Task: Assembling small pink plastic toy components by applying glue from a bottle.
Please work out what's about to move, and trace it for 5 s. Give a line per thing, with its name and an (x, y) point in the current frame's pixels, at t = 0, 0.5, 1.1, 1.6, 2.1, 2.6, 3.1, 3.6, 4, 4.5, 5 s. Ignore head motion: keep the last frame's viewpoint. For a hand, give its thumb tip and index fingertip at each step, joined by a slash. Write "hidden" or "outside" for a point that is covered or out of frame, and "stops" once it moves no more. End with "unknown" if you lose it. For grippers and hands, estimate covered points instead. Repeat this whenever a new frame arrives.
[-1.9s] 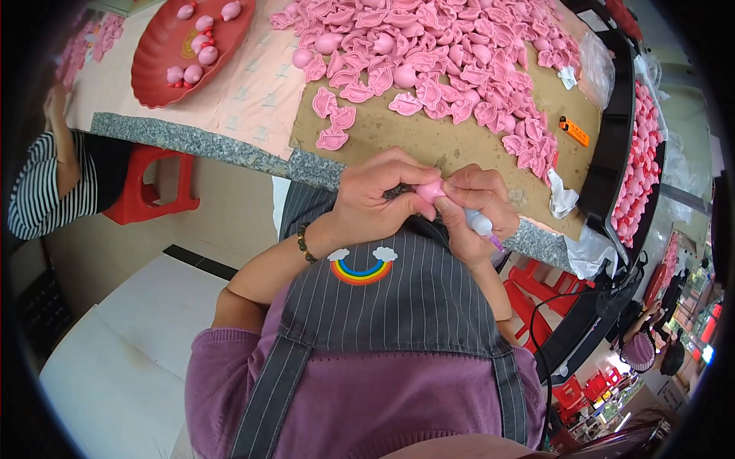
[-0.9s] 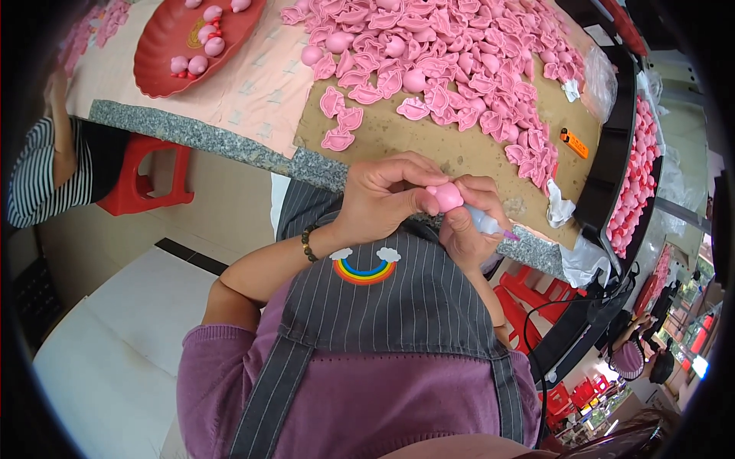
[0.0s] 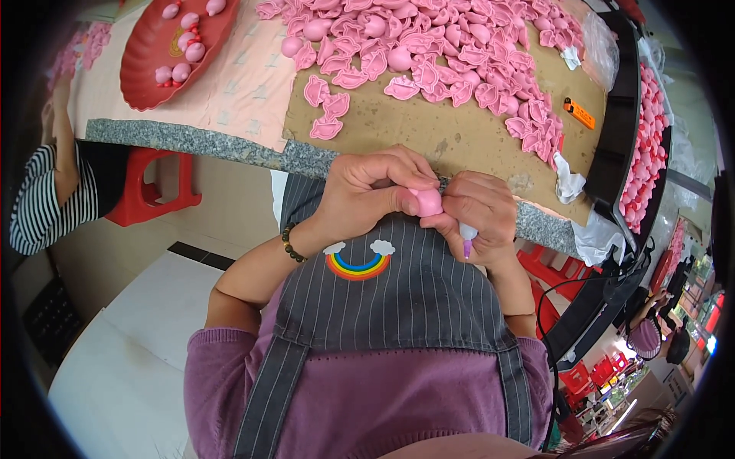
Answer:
small glue bottle with purple nozzle: (467, 233) (467, 213) (462, 195) (452, 200) (459, 177) (455, 196) (455, 194) (465, 168) (456, 186) (448, 208) (440, 218)
round pink toy with red feet: (426, 202) (426, 177) (427, 171) (422, 176) (417, 148) (418, 165) (418, 162) (420, 146) (422, 166) (416, 183) (412, 189)
left hand: (420, 211)/(427, 190) (422, 190)/(428, 168) (413, 172)/(414, 156) (408, 171)/(405, 161) (399, 139)/(419, 128) (396, 159)/(409, 151) (400, 159)/(412, 149) (407, 153)/(414, 133) (416, 172)/(426, 148) (406, 179)/(415, 170) (406, 176)/(422, 173)
right hand: (418, 225)/(448, 211) (422, 194)/(450, 191) (408, 193)/(432, 153) (404, 189)/(424, 158) (405, 171)/(429, 132) (405, 178)/(428, 151) (409, 177)/(430, 149) (416, 159)/(428, 136) (411, 172)/(438, 155) (398, 201)/(432, 170) (395, 200)/(431, 176)

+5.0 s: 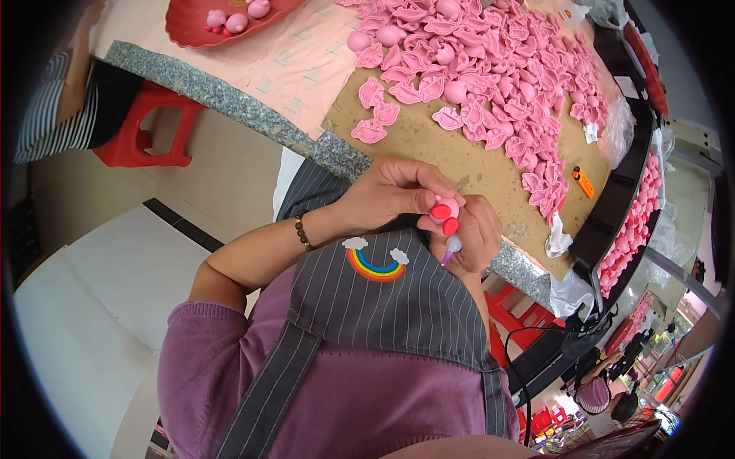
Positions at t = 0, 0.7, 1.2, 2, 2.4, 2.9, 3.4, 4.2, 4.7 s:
small glue bottle with purple nozzle: (452, 244) (451, 247) (463, 228) (474, 209) (472, 200) (466, 195) (453, 201) (462, 192) (456, 189)
round pink toy with red feet: (444, 213) (445, 213) (445, 195) outside stops
left hand: (435, 199)/(448, 201) (439, 199)/(443, 205) (439, 191)/(451, 167) (276, 20)/outside outside outside outside outside outside
right hand: (416, 219)/(452, 204) (418, 217)/(450, 216) (423, 202)/(456, 175) (454, 185)/(453, 193) (450, 176)/(450, 173) (445, 172)/(446, 166) (435, 181)/(437, 177) (444, 170)/(446, 167) (435, 171)/(439, 165)

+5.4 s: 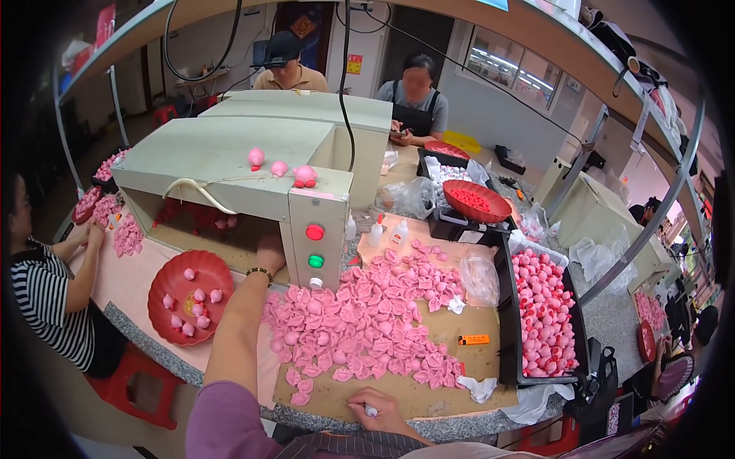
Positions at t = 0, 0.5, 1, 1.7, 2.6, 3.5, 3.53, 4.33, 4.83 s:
small glue bottle with purple nozzle: (371, 410) (368, 410) (366, 410) (376, 405) (423, 396) (531, 457) outside (445, 387) (629, 415)
handful of small red plastic parts: hidden hidden hidden (298, 339) (361, 386) stops
left hand: (285, 246)/(284, 244) (285, 246)/(284, 238) (278, 249)/(276, 237) (311, 338)/(306, 333) (369, 397)/(361, 373) unknown
right hand: (353, 404)/(354, 401) (352, 404)/(353, 402) (351, 404)/(353, 402) (358, 401)/(358, 397) (397, 390)/(399, 386) outside outside (415, 386)/(419, 379) (607, 428)/(652, 365)

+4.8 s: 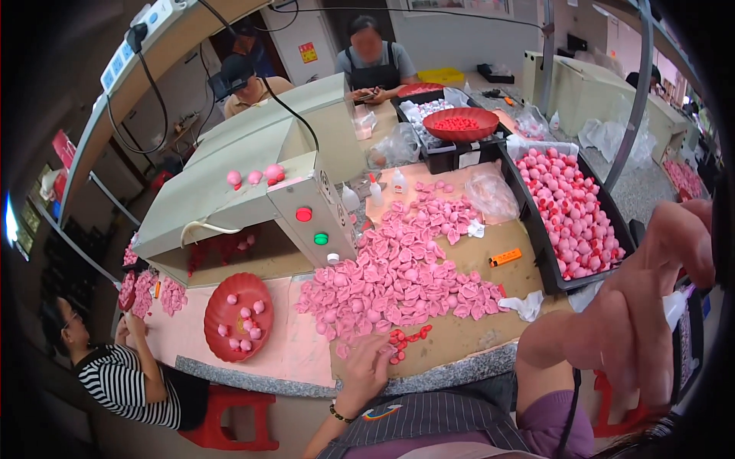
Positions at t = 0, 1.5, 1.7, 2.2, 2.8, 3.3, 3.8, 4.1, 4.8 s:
small glue bottle with purple nozzle: (673, 310) (632, 399) (635, 397) (638, 398) (633, 394) (639, 376) (624, 392) (602, 293) (435, 348)
left hand: (387, 352)/(385, 340) (395, 371)/(398, 358) (394, 371)/(398, 359) (395, 370)/(398, 359) (392, 369)/(396, 358) (392, 369)/(394, 357) (392, 370)/(392, 358) (383, 371)/(395, 359) (428, 366)/(425, 354)
right hand: (651, 331)/(684, 236) (653, 341)/(686, 254) (653, 338)/(688, 250) (652, 345)/(689, 263) (648, 352)/(689, 273) (641, 347)/(686, 257) (634, 350)/(684, 258) (616, 313)/(657, 223) (408, 352)/(419, 322)

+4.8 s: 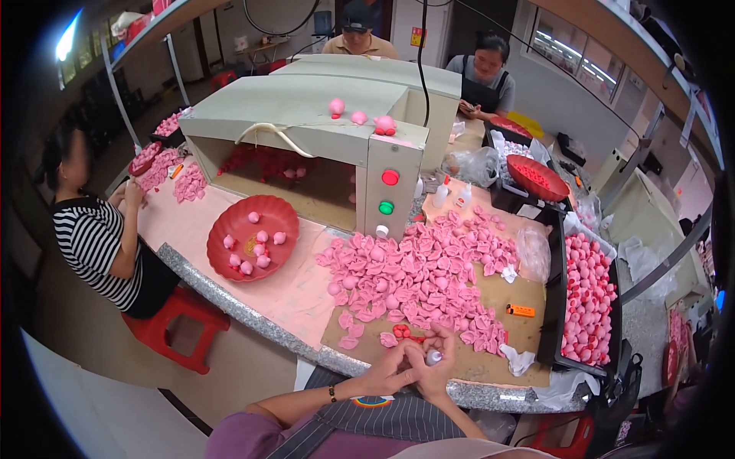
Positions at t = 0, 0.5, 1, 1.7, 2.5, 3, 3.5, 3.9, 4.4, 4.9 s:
small glue bottle with purple nozzle: (433, 357) (435, 345) (419, 360) (438, 338) (438, 336) (444, 333) (425, 356) (476, 346) (425, 368) (437, 366)
left hand: (419, 370)/(421, 358) (419, 344)/(424, 348) (408, 323)/(405, 319) (427, 355)/(425, 313) (424, 330)/(429, 310) (425, 335)/(437, 339) (414, 330)/(416, 322) (405, 352)/(403, 325) (381, 343)/(391, 334) (390, 340)/(392, 333)
right hand: (407, 349)/(430, 327) (409, 335)/(429, 317) (395, 353)/(416, 328) (410, 337)/(423, 324) (413, 323)/(429, 317) (424, 319)/(443, 312) (408, 343)/(423, 333) (456, 332)/(458, 324) (405, 367)/(404, 354) (416, 374)/(419, 351)

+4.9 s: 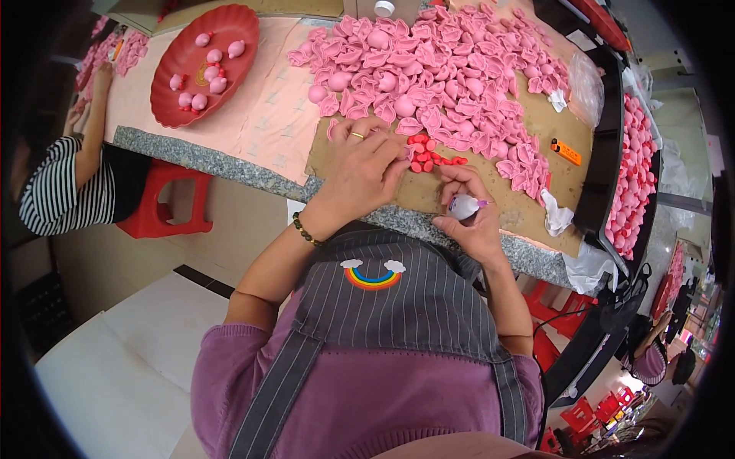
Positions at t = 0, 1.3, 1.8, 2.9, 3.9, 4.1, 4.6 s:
small glue bottle with purple nozzle: (464, 207) (475, 194) (451, 193) (474, 206) (482, 200) (471, 203) (471, 214)
pink plastic shell piece: (408, 153) (403, 182) (392, 171) (436, 183) (435, 181) (442, 189) (440, 196)
red plastic toy feet piece: hidden hidden (430, 174) (442, 190) (426, 188) stops
left hand: (400, 164)/(403, 154) (399, 179)/(402, 168) (390, 171)/(394, 157) (426, 186)/(432, 172) (431, 193)/(437, 169) (431, 200)/(441, 179) (429, 203)/(437, 162)
right hand: (436, 214)/(441, 181) (447, 187)/(456, 180) (438, 180)/(439, 171) (441, 196)/(443, 179) (453, 194)/(455, 178) (444, 197)/(446, 181) (440, 201)/(442, 193)

